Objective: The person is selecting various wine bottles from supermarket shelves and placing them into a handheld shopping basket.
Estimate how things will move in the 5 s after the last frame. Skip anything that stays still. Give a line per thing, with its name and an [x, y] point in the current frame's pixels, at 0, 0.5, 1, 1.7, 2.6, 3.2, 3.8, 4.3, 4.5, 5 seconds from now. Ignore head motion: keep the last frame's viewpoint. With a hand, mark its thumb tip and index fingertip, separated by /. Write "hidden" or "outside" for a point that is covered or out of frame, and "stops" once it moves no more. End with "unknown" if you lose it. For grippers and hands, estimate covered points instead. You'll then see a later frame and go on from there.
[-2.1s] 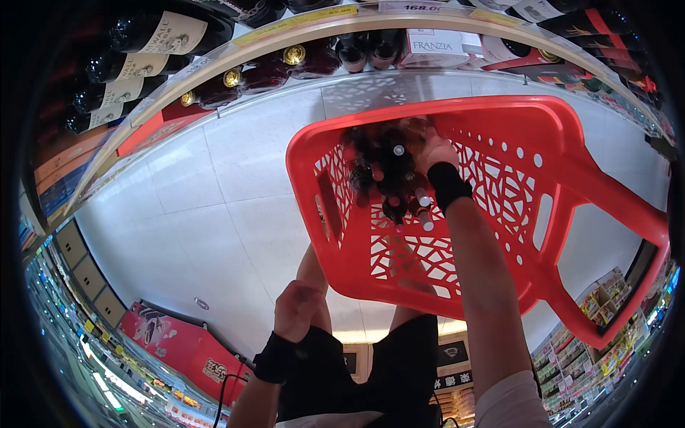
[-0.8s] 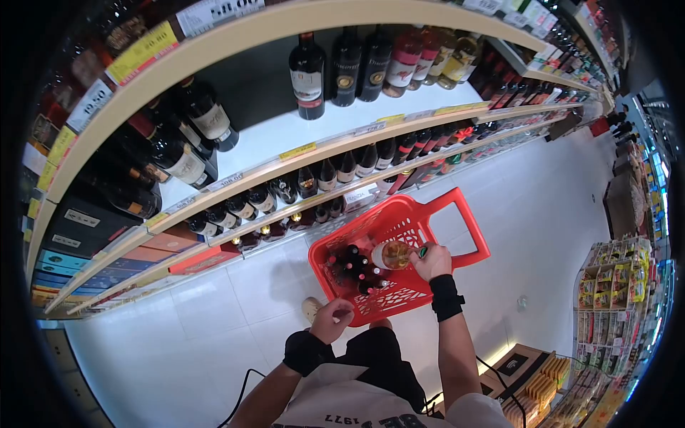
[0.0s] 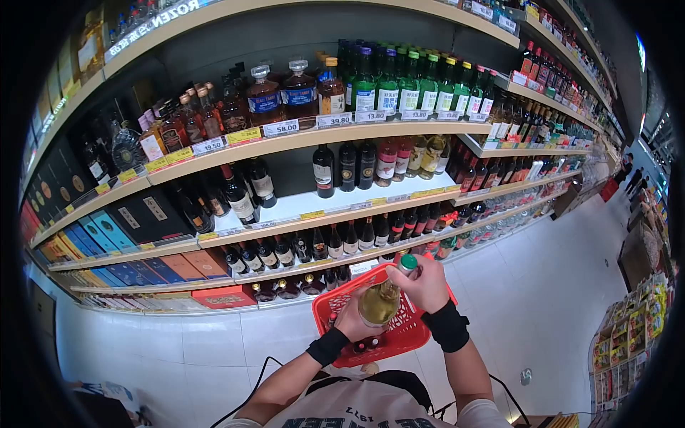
white wine bottle with green cap: [383, 299] [416, 285] [427, 267] [420, 264] [430, 268] [421, 249] [413, 247] [412, 254] [413, 256] [410, 270]
left hand: [386, 326]/[371, 287] [420, 329]/[411, 273] [387, 317]/[390, 274] [425, 312]/[388, 274] [385, 304]/[432, 284] [373, 279]/[406, 269] [382, 294]/[380, 263] [362, 284]/[395, 271] [360, 285]/[400, 272] [357, 299]/[388, 282]
right hand: [390, 270]/[401, 271] [427, 249]/[411, 237] [454, 212]/[441, 209] [438, 220]/[426, 204] [448, 221]/[434, 206] [444, 197]/[437, 187] [425, 193]/[428, 180] [441, 203]/[423, 183] [440, 207]/[423, 187] [442, 220]/[421, 202]

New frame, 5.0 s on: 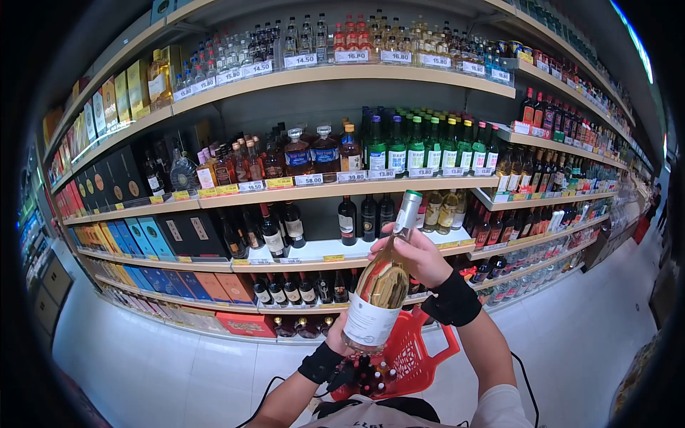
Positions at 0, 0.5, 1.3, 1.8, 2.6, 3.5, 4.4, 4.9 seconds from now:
white wine bottle with green cap: [381, 286] [384, 288] [384, 285] [390, 294] [388, 304] [416, 340] [534, 352] [534, 315]
left hand: [340, 308]/[372, 303] [348, 307]/[385, 306] [366, 319]/[358, 279] [390, 320]/[369, 275] [366, 340]/[372, 314] [389, 379]/[398, 330] [520, 383]/[508, 351] [523, 345]/[507, 316]
right hand: [396, 241]/[385, 229] [402, 252]/[392, 234] [379, 285]/[387, 269] [379, 295]/[389, 286] [397, 265]/[401, 253] [435, 297]/[438, 292] [552, 323]/[556, 330] [546, 292]/[550, 297]

